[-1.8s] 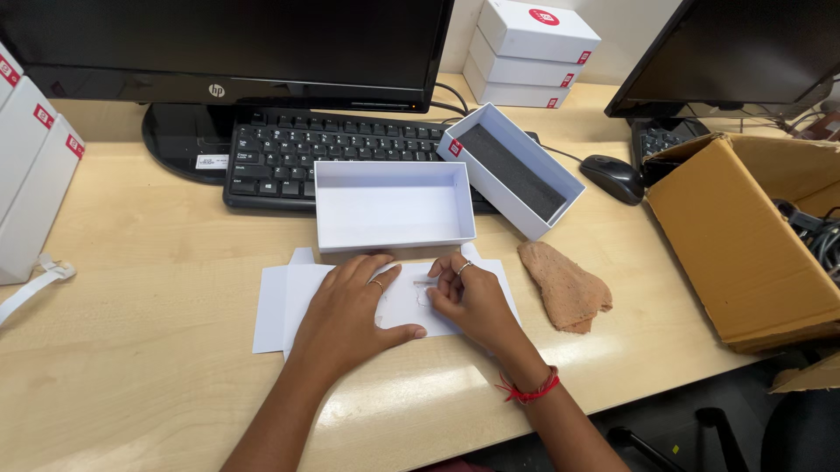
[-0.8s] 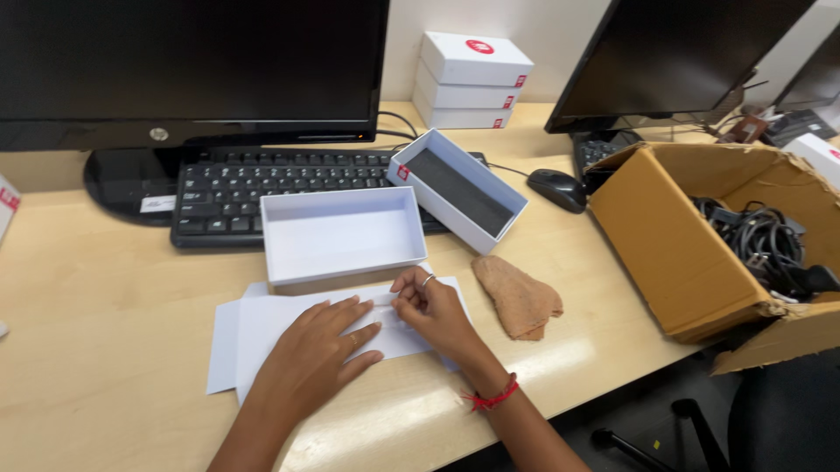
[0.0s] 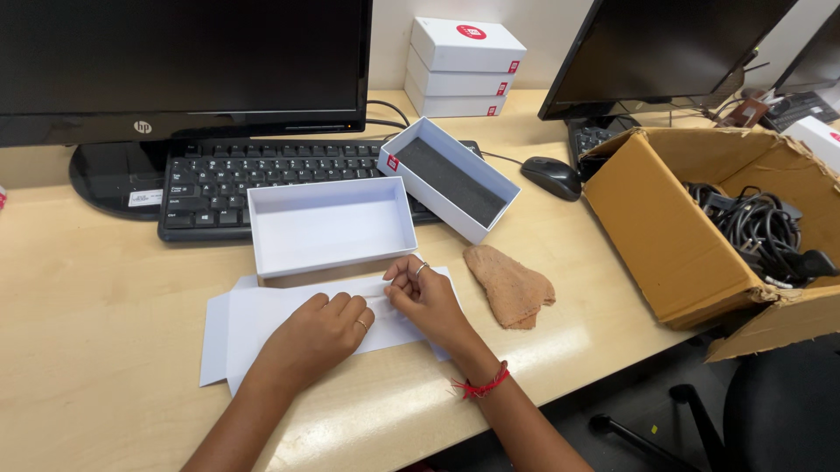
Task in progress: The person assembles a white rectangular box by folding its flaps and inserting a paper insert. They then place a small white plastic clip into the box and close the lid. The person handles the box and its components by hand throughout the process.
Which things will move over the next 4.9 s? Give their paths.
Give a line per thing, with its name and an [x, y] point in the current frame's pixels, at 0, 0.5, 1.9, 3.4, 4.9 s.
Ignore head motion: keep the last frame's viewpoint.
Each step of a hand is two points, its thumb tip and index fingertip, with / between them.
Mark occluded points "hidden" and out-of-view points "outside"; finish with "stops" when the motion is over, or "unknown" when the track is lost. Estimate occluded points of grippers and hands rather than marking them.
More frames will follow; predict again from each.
left hand: [348, 326]/[348, 327] [346, 326]/[359, 315] [350, 311]/[345, 296] [351, 311]/[348, 300] [359, 328]/[354, 306]
right hand: [388, 290]/[389, 284] [390, 286]/[391, 279] [371, 317]/[380, 293] [377, 306]/[378, 298] [387, 291]/[390, 289]

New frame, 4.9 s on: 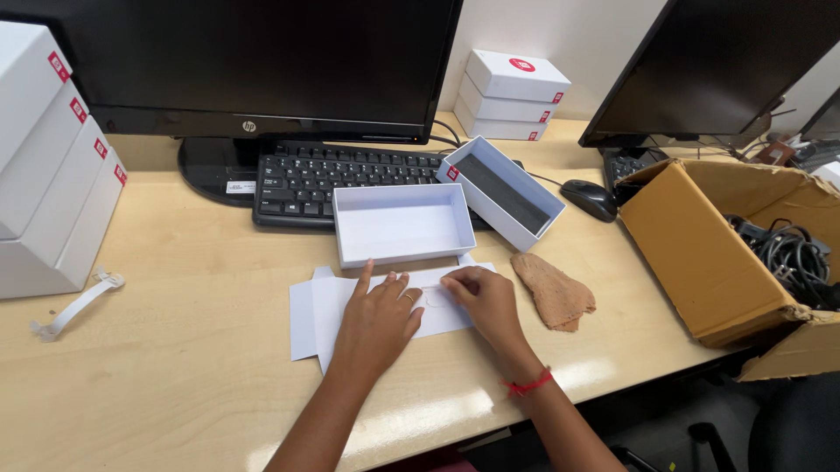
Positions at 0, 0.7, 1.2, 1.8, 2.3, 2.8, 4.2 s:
left hand: [421, 311]/[416, 292] [425, 314]/[425, 308] [426, 313]/[427, 308] [428, 311]/[423, 304] stops
right hand: [446, 281]/[447, 280] [453, 300]/[454, 293] [459, 298]/[451, 293] [450, 297]/[449, 291] [447, 298]/[445, 292] [451, 297]/[443, 293] [442, 305]/[447, 299]

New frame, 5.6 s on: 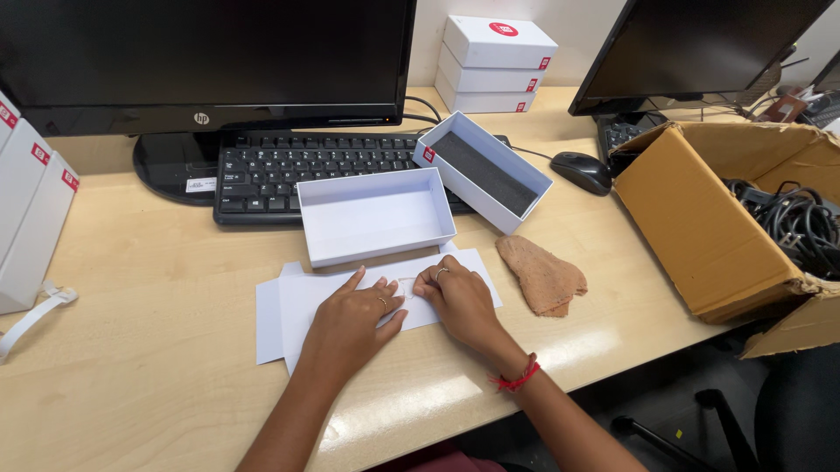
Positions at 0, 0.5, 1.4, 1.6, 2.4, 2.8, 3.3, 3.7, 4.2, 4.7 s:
left hand: [404, 311]/[399, 298] [403, 312]/[400, 300] [404, 309]/[400, 304] [404, 309]/[399, 300] [393, 303]/[394, 303] [398, 298]/[401, 293] [395, 303]/[398, 299] [388, 301]/[403, 290] [395, 299]/[397, 296] [383, 296]/[399, 285]
right hand: [417, 287]/[420, 287] [417, 299]/[415, 286] [414, 281]/[419, 283] [419, 276]/[419, 277] [431, 276]/[433, 266] stops

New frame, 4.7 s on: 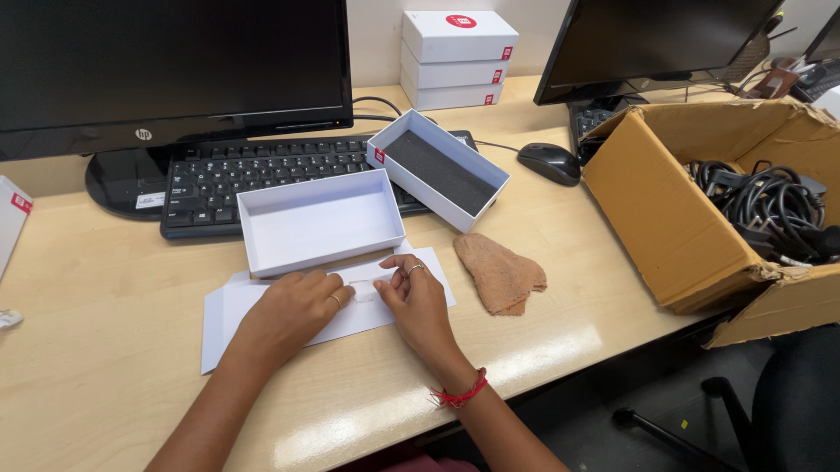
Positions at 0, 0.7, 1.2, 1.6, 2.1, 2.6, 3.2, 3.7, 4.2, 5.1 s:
flat white paper insert: [328, 305] [329, 306] [329, 303] [328, 305] [329, 303] [327, 303] [324, 312] [316, 314] [281, 328] [282, 335]
small piece of clear tape: [365, 290] [372, 289] [369, 288] [369, 288] [370, 288] [365, 288] [362, 296] [360, 302] [360, 302] [306, 331]
left hand: [327, 303]/[344, 292] [347, 298]/[351, 289] [342, 296]/[345, 291] [344, 298]/[353, 292] [344, 307]/[348, 302] [335, 299]/[344, 295] [353, 321]/[346, 277] [348, 332]/[348, 288] [277, 306]/[273, 282] [277, 304]/[278, 282]
right hand: [376, 284]/[383, 270] [375, 284]/[383, 269] [374, 285]/[383, 270] [374, 286]/[382, 271] [374, 286]/[382, 271] [374, 287]/[381, 271] [360, 310]/[361, 295] [373, 280]/[376, 276] [342, 344]/[334, 323] [305, 318]/[294, 331]

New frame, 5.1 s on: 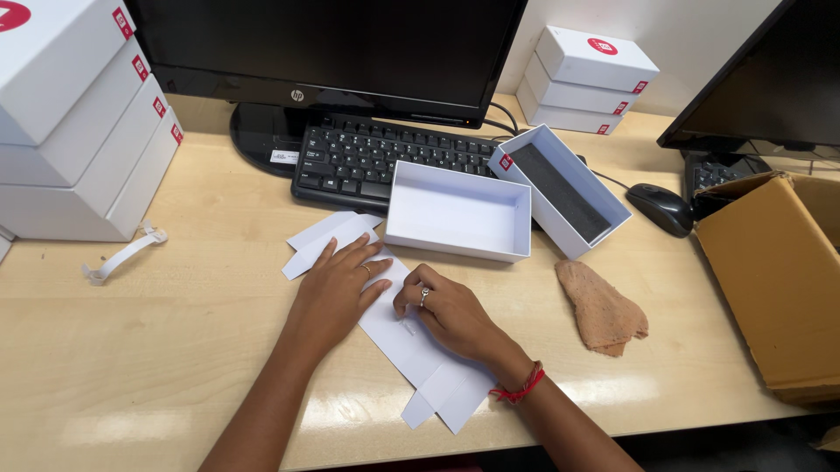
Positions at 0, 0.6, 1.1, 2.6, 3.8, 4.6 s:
right hand: [414, 305]/[402, 315] [419, 303]/[409, 303] [406, 324]/[406, 314] [414, 313]/[416, 314] [413, 313]/[428, 323] [402, 319]/[422, 320]

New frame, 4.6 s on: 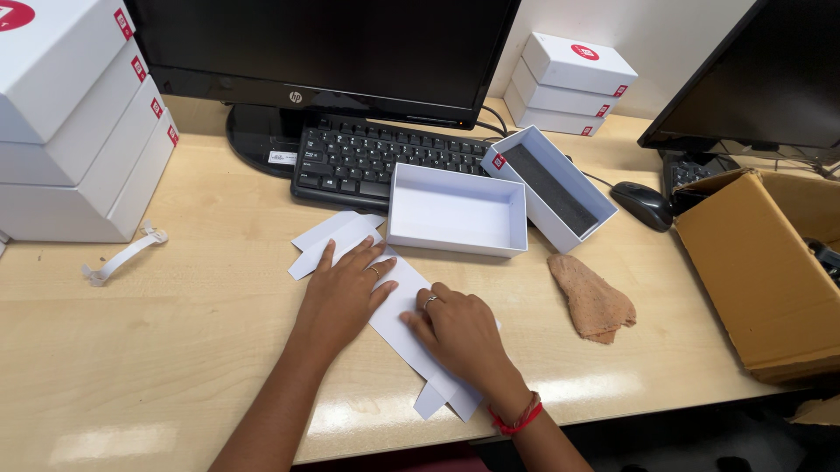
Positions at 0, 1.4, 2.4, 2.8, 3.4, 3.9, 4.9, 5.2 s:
small piece of clear tape: [409, 315] [502, 285] [494, 288] [493, 286] [450, 264] [445, 258] [446, 272] [432, 268]
left hand: [393, 285]/[392, 261] [389, 285]/[390, 263] [427, 335]/[392, 258] [427, 332]/[382, 239] [447, 266]/[446, 255] [437, 264]/[435, 256] [447, 276]/[434, 254] [444, 269]/[425, 250]
right hand: [404, 314]/[423, 315] [503, 278]/[496, 299] [494, 283]/[490, 307] [494, 281]/[492, 306] [455, 257]/[451, 278] [464, 252]/[450, 258] [455, 257]/[452, 269] [480, 241]/[463, 262]

